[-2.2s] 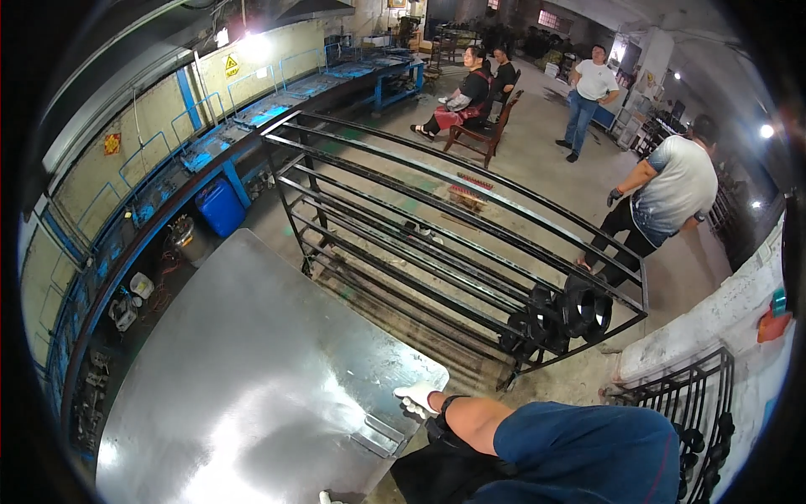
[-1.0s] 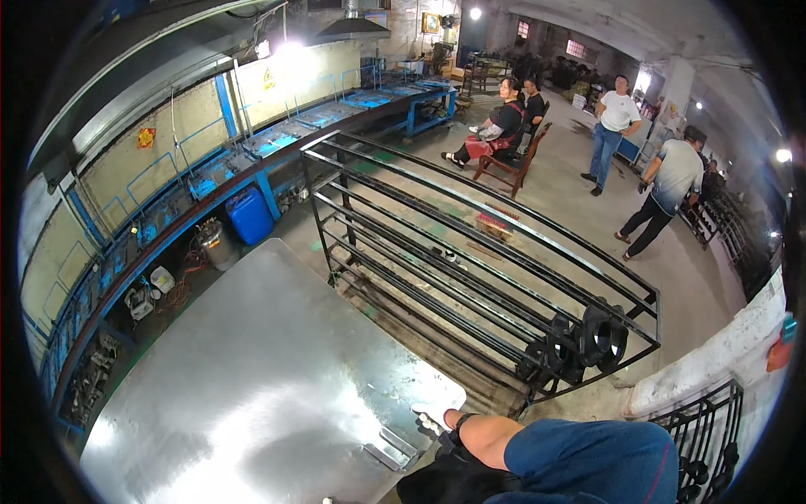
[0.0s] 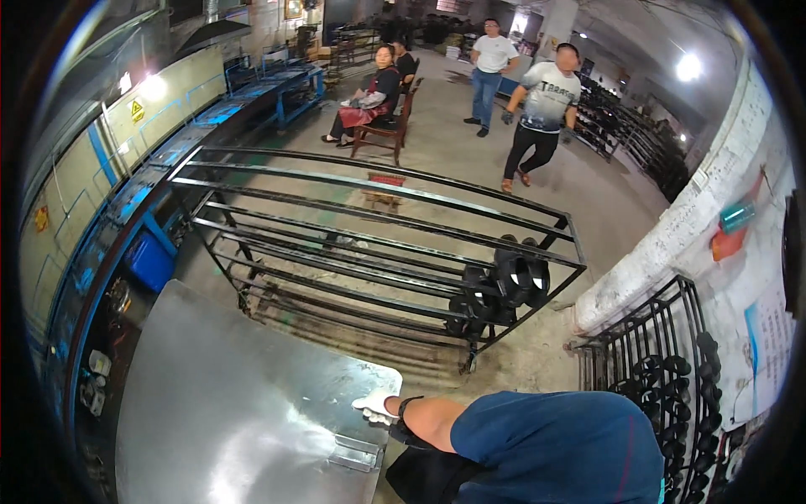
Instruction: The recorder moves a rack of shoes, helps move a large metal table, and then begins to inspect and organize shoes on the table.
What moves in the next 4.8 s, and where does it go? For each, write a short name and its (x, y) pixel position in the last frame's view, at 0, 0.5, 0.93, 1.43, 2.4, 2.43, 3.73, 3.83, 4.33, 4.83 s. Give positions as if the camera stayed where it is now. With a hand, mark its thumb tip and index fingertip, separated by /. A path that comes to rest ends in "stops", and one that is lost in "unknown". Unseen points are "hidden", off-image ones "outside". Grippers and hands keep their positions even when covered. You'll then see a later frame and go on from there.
right hand: (352, 404)/(368, 413) (355, 407)/(368, 416) (353, 404)/(365, 414) (355, 403)/(369, 413) (356, 404)/(365, 411) (357, 405)/(363, 410) (354, 402)/(369, 413) (354, 404)/(369, 414) (363, 393)/(380, 401) (364, 390)/(381, 396)

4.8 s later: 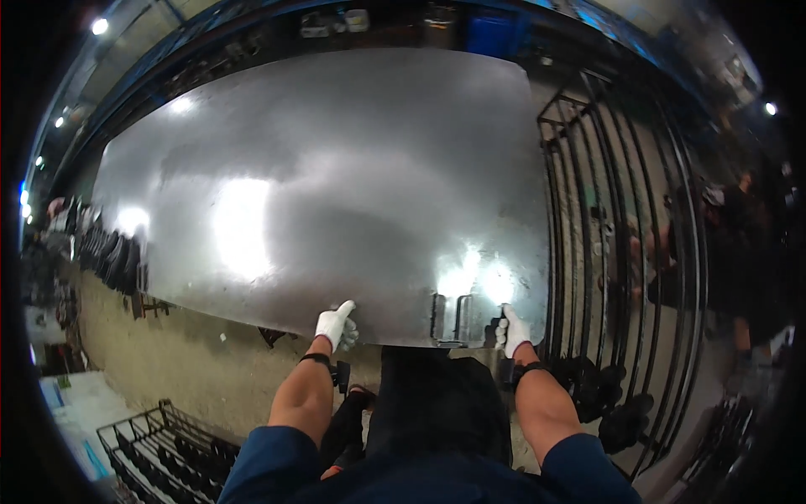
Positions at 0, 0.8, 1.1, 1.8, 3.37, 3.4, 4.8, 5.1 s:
left hand: (354, 304)/(351, 328) (347, 301)/(345, 325) (345, 302)/(342, 327) (336, 297)/(333, 320) (333, 297)/(330, 319) (333, 297)/(330, 319) (340, 299)/(336, 324) (341, 299)/(336, 322)
right hand: (506, 305)/(505, 324) (493, 303)/(490, 321) stops

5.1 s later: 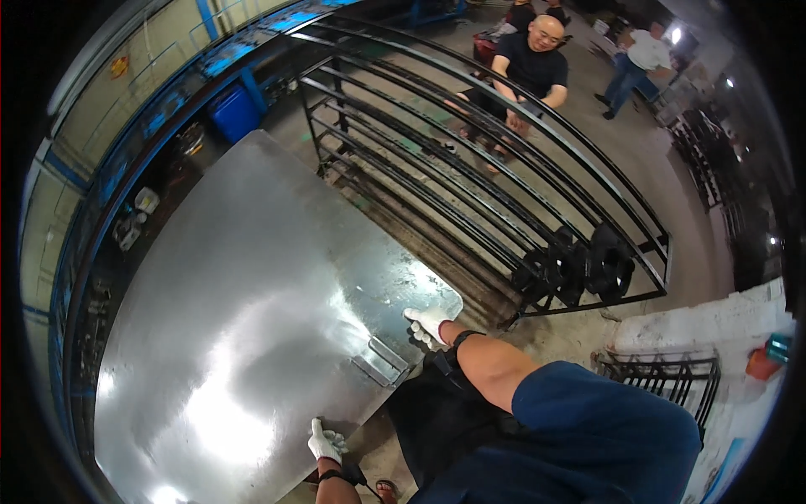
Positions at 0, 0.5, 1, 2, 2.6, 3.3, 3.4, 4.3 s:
left hand: (313, 418)/(328, 435) (310, 418)/(324, 434) (307, 414)/(320, 432) (362, 412)/(342, 409) (357, 415)/(332, 414) stops
right hand: (405, 311)/(417, 327) (403, 311)/(413, 329) (419, 340)/(424, 357) (482, 382)/(488, 376) (431, 344)/(437, 334) (427, 346)/(432, 335) stops

